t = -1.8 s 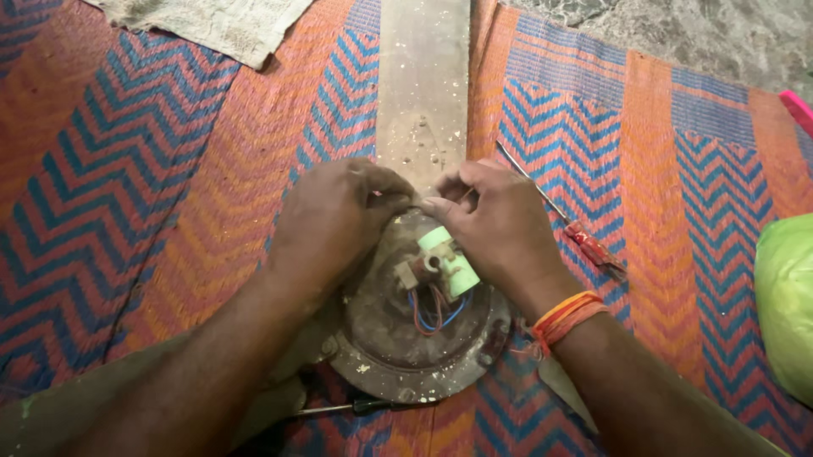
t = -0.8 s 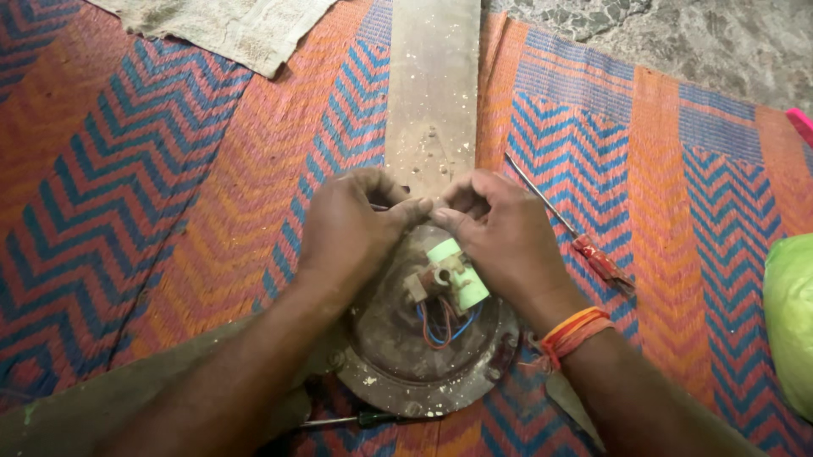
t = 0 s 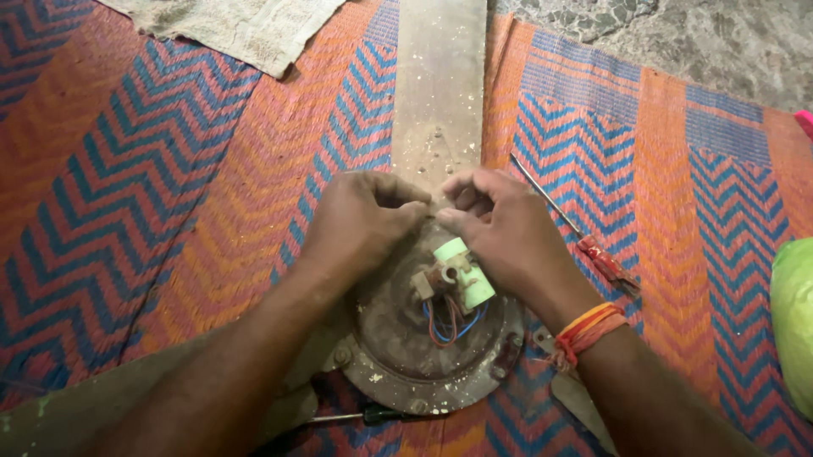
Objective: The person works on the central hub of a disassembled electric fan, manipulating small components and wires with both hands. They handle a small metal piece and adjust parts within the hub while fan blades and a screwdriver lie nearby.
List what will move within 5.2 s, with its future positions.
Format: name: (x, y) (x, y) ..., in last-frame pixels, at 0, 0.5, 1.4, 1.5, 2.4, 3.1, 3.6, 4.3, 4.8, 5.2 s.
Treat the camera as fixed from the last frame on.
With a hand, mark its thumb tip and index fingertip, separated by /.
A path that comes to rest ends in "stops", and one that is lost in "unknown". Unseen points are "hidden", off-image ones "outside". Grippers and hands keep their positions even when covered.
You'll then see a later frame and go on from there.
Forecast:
right hand: (443, 216)/(449, 198) (447, 221)/(462, 209) (442, 214)/(454, 204) (444, 213)/(453, 204) (446, 216)/(443, 203) (446, 217)/(444, 204) (448, 217)/(446, 208) (440, 217)/(438, 196) (447, 214)/(447, 205) (447, 211)/(447, 202)

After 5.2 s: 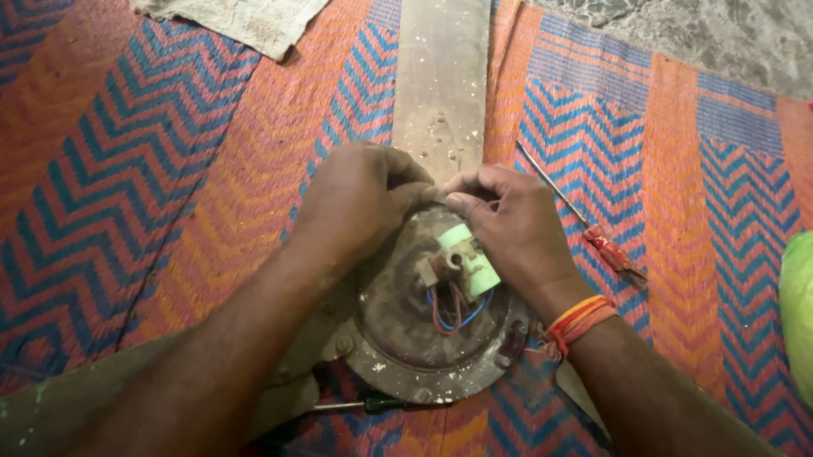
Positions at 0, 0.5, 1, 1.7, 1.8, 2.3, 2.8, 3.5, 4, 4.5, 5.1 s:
dusty metal fan blade: (442, 84) (442, 84) (442, 84) (446, 80) (458, 77) (474, 70) (467, 67) stops
dusty metal fan blade: (127, 394) (127, 394) (127, 394) (127, 394) (127, 394) (127, 394) (127, 394) (127, 394) (127, 394) (127, 394) (67, 447)
left hand: (430, 197)/(418, 185) (441, 188)/(414, 184) (435, 197)/(416, 188) (440, 194)/(428, 183) (436, 192)/(427, 181) (425, 184)/(419, 179) (398, 177)/(395, 182) (387, 183)/(377, 178) (373, 168)/(366, 170) (346, 285)/(365, 263) (333, 311)/(338, 295)
right hand: (451, 200)/(452, 192) (450, 197)/(448, 188) (449, 196)/(451, 190) (469, 188)/(469, 180) (487, 181)/(486, 175) (524, 173)/(521, 166) (470, 189)/(463, 179) (417, 167)/(407, 158) (416, 166)/(416, 159) (376, 282)/(379, 259) (331, 343)/(339, 324)

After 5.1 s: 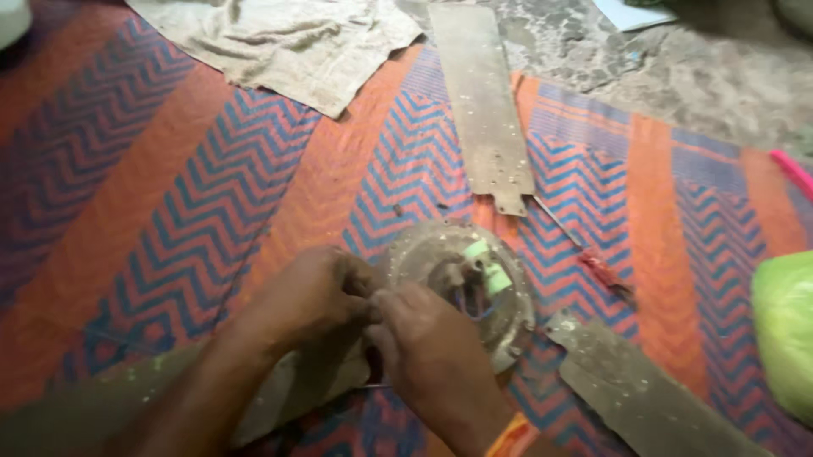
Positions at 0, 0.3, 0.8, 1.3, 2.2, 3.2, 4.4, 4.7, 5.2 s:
dusty metal fan blade: (159, 400) (168, 392) (182, 390) (183, 313) (210, 299) stops
left hand: (367, 309)/(371, 297) (373, 309)/(366, 304) (369, 305)/(374, 297) (371, 277)/(379, 268) (374, 279)/(383, 261) (378, 278)/(374, 271) (381, 278)/(375, 276) (372, 281)/(376, 277) (368, 281)/(379, 270)
right hand: (369, 328)/(376, 312) (377, 333)/(386, 309) (384, 329)/(375, 317) (380, 302)/(373, 295) (371, 308)/(369, 292) (388, 307)/(371, 295) (379, 301)/(380, 292) (375, 304)/(378, 285) (384, 306)/(375, 286)

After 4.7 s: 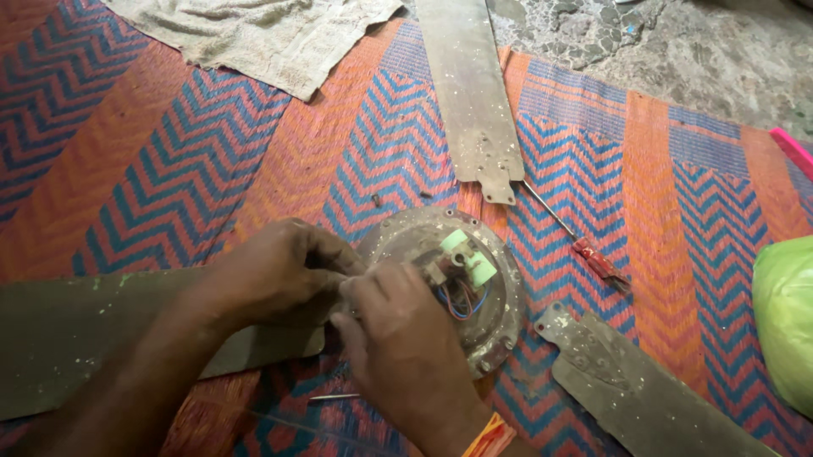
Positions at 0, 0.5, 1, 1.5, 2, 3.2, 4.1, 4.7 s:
small metal bolt with washer: hidden hidden hidden hidden hidden (353, 278) (374, 229) (394, 220)
left hand: (345, 289)/(350, 284) (340, 290)/(353, 277) (353, 285)/(348, 275) (355, 287)/(343, 274) (350, 288)/(346, 283) (343, 279)/(341, 273) (360, 228)/(372, 216) (376, 229)/(390, 212)
right hand: (343, 322)/(347, 300) (355, 323)/(343, 301) (356, 326)/(341, 305) (352, 316)/(344, 297) (357, 305)/(350, 300) (358, 300)/(352, 294) (377, 254)/(370, 241) (418, 222)/(404, 211)

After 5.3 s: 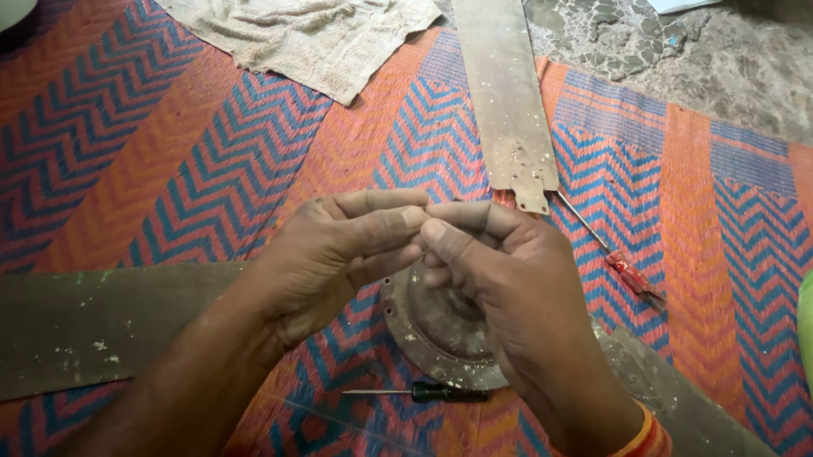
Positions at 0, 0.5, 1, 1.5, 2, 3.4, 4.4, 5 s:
small metal bolt with washer: (424, 218) (428, 222) (431, 218) (431, 218) (436, 216) (423, 235) (434, 244) (415, 229)
left hand: (405, 215)/(422, 207) (408, 219)/(421, 221) (404, 212)/(426, 215) (414, 221)/(430, 207) (421, 220)/(430, 208) (408, 229)/(434, 238) (417, 247)/(435, 247) (408, 227)/(415, 228)
right hand: (436, 228)/(427, 217) (444, 231)/(434, 233) (453, 223)/(436, 227) (451, 222)/(434, 226) (449, 241)/(423, 217) (475, 213)/(452, 175) (436, 235)/(414, 203) (422, 237)/(421, 222)

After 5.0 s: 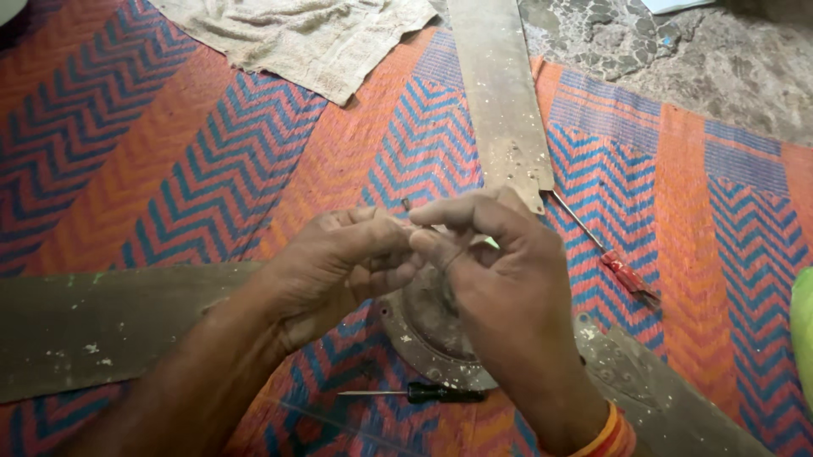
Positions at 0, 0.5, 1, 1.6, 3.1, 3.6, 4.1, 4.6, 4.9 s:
small metal bolt with washer: (412, 228) (416, 231) (406, 246) (404, 248) hidden hidden hidden hidden hidden
left hand: (404, 227)/(411, 228) (400, 236)/(415, 229) (393, 243)/(408, 243) (392, 237)/(398, 251) (376, 247)/(362, 276) (380, 273)/(381, 271) (384, 290)/(376, 277) (383, 291)/(380, 282) (388, 285)/(384, 273)
right hand: (419, 236)/(418, 221) (420, 238)/(413, 222) (410, 256)/(407, 244) (406, 268)/(398, 266) (387, 312)/(389, 305) (386, 315)/(386, 308) (384, 317)/(383, 315) (382, 324)/(378, 312) (384, 317)/(385, 316)

